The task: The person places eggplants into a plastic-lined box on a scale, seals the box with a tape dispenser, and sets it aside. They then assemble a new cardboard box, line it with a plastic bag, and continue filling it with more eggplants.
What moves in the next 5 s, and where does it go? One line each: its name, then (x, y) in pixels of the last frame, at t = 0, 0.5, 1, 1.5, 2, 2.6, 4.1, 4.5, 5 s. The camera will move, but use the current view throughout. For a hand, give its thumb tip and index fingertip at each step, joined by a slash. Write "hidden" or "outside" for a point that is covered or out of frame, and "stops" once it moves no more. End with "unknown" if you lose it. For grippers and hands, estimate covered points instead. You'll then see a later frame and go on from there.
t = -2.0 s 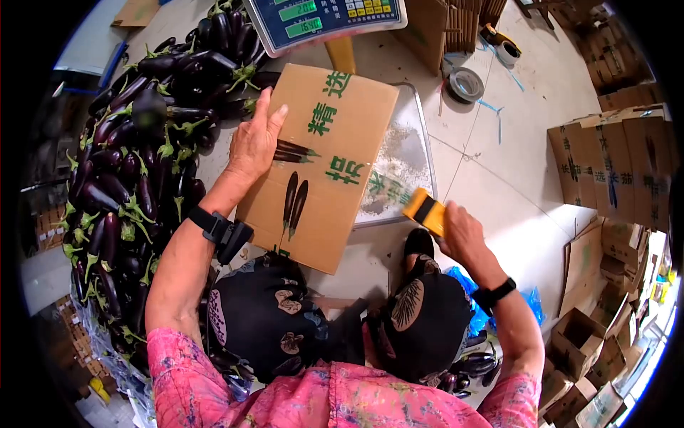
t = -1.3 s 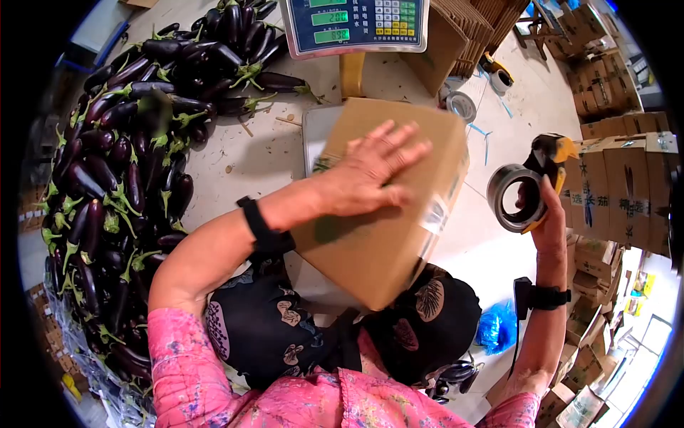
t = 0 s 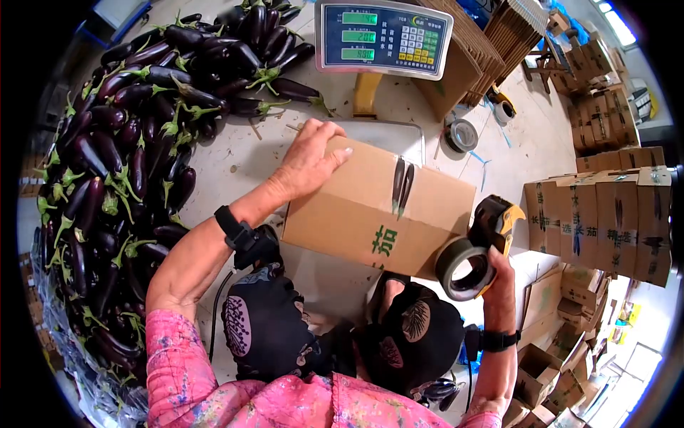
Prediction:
filled cardboard box with green-printed tape: (379, 209) (375, 219) (375, 219) (375, 219) (375, 219) (375, 219) (359, 206) (359, 221) (391, 217)
yellow tape dispenser: (481, 248) (465, 213) (417, 194) (385, 195) (409, 207) (413, 212) (429, 212) (403, 205) (486, 255)
left hand: (348, 151)/(340, 135) (376, 146)/(384, 145) (333, 143)/(365, 171) (334, 159)/(338, 161) (231, 146)/(234, 159) (296, 167)/(294, 173) (319, 136)/(336, 132) (350, 149)/(338, 122) (344, 146)/(342, 124)
right hand: (496, 246)/(482, 223) (436, 254)/(476, 211) (398, 234)/(425, 182) (380, 227)/(400, 187) (398, 236)/(422, 201) (400, 235)/(419, 202) (414, 233)/(421, 193) (407, 230)/(423, 196) (489, 273)/(504, 251)

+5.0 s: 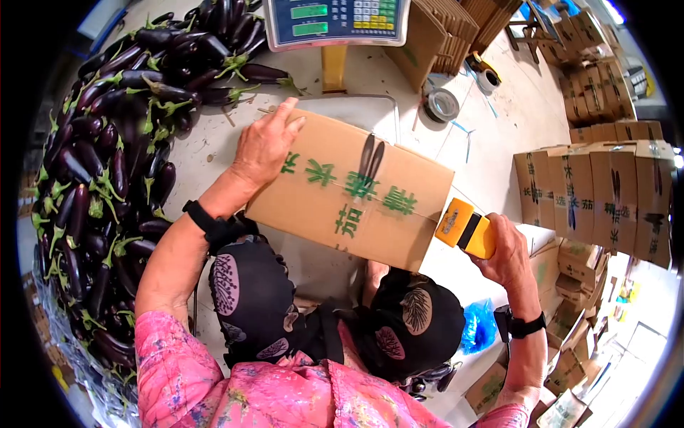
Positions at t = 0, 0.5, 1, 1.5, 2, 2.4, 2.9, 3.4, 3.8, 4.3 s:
filled cardboard box with green-printed tape: (351, 190) (351, 188) (352, 194) (349, 195) (344, 190) (338, 196) (349, 194) (356, 207) (349, 195) (355, 182)
yellow tape dispenser: (467, 229) (434, 235) (422, 239) (416, 231) (423, 239) (413, 244) (417, 245) stops
left hand: (297, 122)/(295, 100) (294, 113)/(293, 96) (290, 106)/(293, 88) (289, 107)/(294, 87) (282, 102)/(288, 87) (261, 102)/(290, 108) (320, 155)/(326, 105) (355, 181)/(383, 141) (265, 130)/(293, 130) (264, 142)/(278, 148)
right hand: (469, 248)/(484, 223) (432, 251)/(448, 227) (422, 249)/(436, 235) (430, 244)/(435, 233) (422, 249)/(438, 240) (420, 229)/(434, 229) (391, 189)/(424, 160) (386, 198)/(431, 161) (446, 193)/(432, 178) (418, 221)/(392, 212)

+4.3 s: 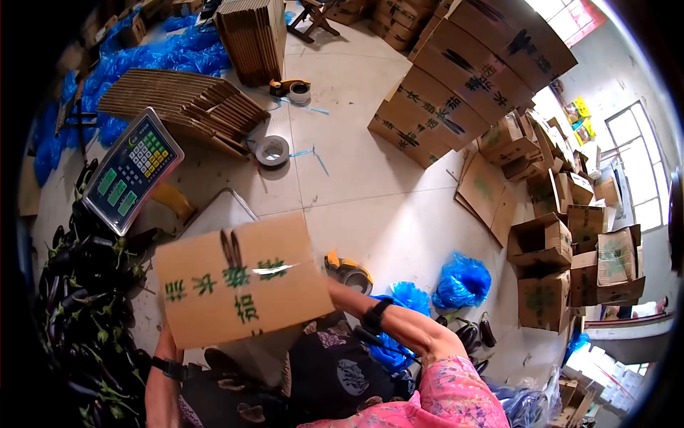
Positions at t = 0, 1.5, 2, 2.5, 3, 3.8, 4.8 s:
filled cardboard box with green-printed tape: (242, 278) (388, 151) (394, 174) (391, 181) stops
bundle of flattened cardboard boxes: hidden hidden hidden (207, 100) (207, 100) (196, 98) (224, 94)
left hand: (168, 299)/(181, 294) (343, 158)/(325, 139) (360, 182)/(352, 157) (215, 132)/(195, 104) (192, 138)/(186, 113) (206, 126)/(196, 109) (205, 126)/(194, 97)
right hand: (306, 267)/(288, 274) (411, 177)/(432, 175) (418, 211)/(428, 206) (302, 146)/(308, 121) (208, 100)/(196, 72) (221, 101)/(201, 78) (255, 154)/(251, 111)

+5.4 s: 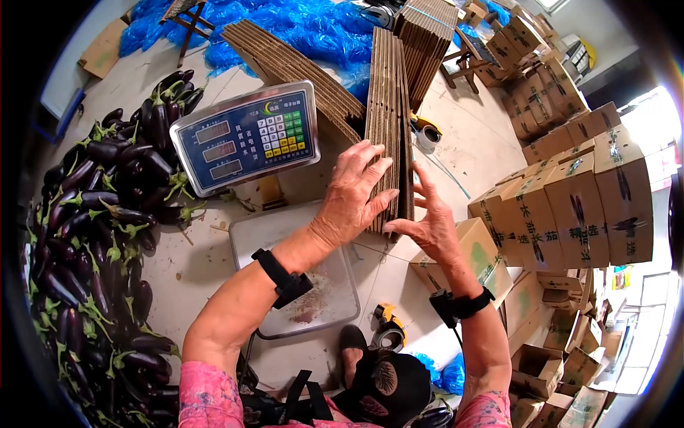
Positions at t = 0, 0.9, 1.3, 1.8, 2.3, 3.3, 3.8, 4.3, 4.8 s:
cardboard box marked 5+: hidden (539, 242) (319, 417) (236, 413) (267, 406) (266, 357) (251, 381) (262, 369) (261, 368)
bundle of flattened cardboard boxes: (389, 128) (303, 335) stops
left hand: (394, 193)/(389, 158) (204, 267)/(211, 251) (113, 328)/(120, 282) (138, 332)/(130, 240) (139, 317)/(130, 274) outside/(157, 387) (181, 339)/(170, 295) (182, 323)/(183, 279) (179, 305)/(198, 293)
right hand: (384, 222)/(417, 162) (551, 362)/(555, 337) outside outside (383, 427)/(390, 414) (260, 382)/(225, 358) (300, 369)/(302, 355) (300, 411)/(296, 364) (306, 380)/(324, 341)

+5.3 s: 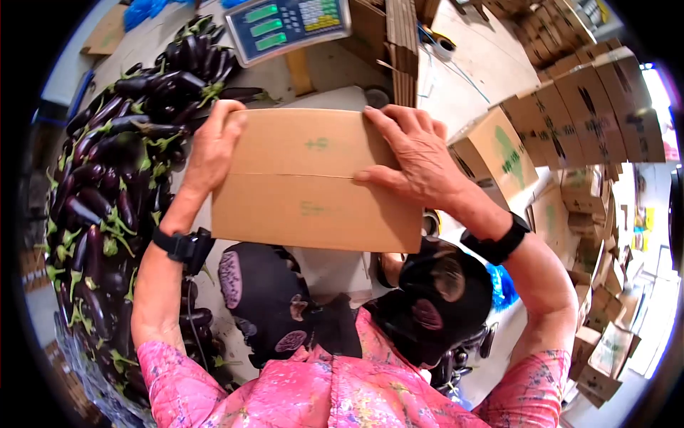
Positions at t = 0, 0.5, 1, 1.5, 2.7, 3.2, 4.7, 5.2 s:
yellow tape dispenser: (431, 223) (431, 223) (439, 195) (509, 128) (259, 157) (255, 161) (275, 172) (268, 173)
cardboard box marked 5+: (318, 179) (311, 195) (313, 202) (322, 186) (333, 189) stops
left hand: (241, 114)/(240, 112) (247, 115)/(248, 113) (246, 116)/(248, 113) (240, 123)/(238, 118) (180, 149)/(205, 155) (199, 152)/(210, 157) (239, 164)/(241, 168) (262, 179)/(263, 176)
right hand: (362, 177)/(371, 111) (442, 187)/(451, 172) (441, 205)/(450, 196) (504, 163)/(504, 111) (292, 195)/(282, 131) (290, 195)/(275, 133) (306, 205)/(295, 145) (299, 206)/(290, 150)

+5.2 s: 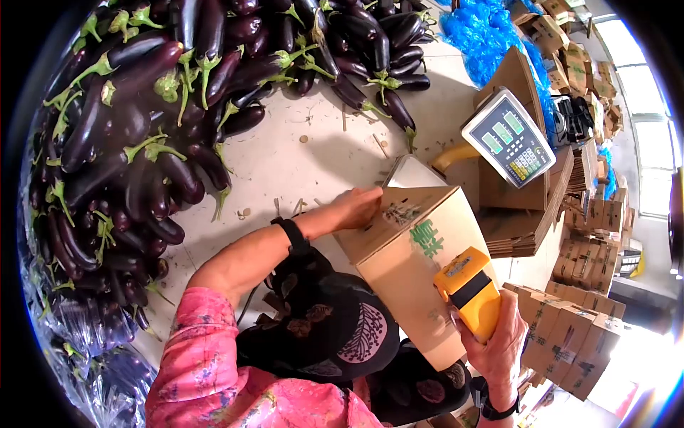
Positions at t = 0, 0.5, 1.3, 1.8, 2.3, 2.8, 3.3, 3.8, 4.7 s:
yellow tape dispenser: (470, 291) (474, 288) (466, 303) (476, 306) (467, 294) (481, 307) (482, 355) (479, 355) (459, 344)
cardboard box marked 5+: (411, 262) (413, 261) (458, 290) (433, 277) (470, 286) (465, 298) (469, 305) stops
left hand: (372, 211)/(373, 208) (420, 186)/(422, 188) (512, 302)/(523, 309) (492, 320)/(493, 326) (494, 212)/(495, 188) (466, 221)/(477, 193) (465, 215)/(483, 190) (475, 220)/(488, 196) (475, 218)/(484, 194)
right hand: (461, 322)/(494, 294) (464, 318)/(495, 292) (459, 332)/(490, 303) (481, 320)/(496, 304) (468, 336)/(497, 299) (478, 341)/(505, 316) (477, 373)/(498, 360) (475, 371)/(497, 355) (451, 357)/(469, 342)

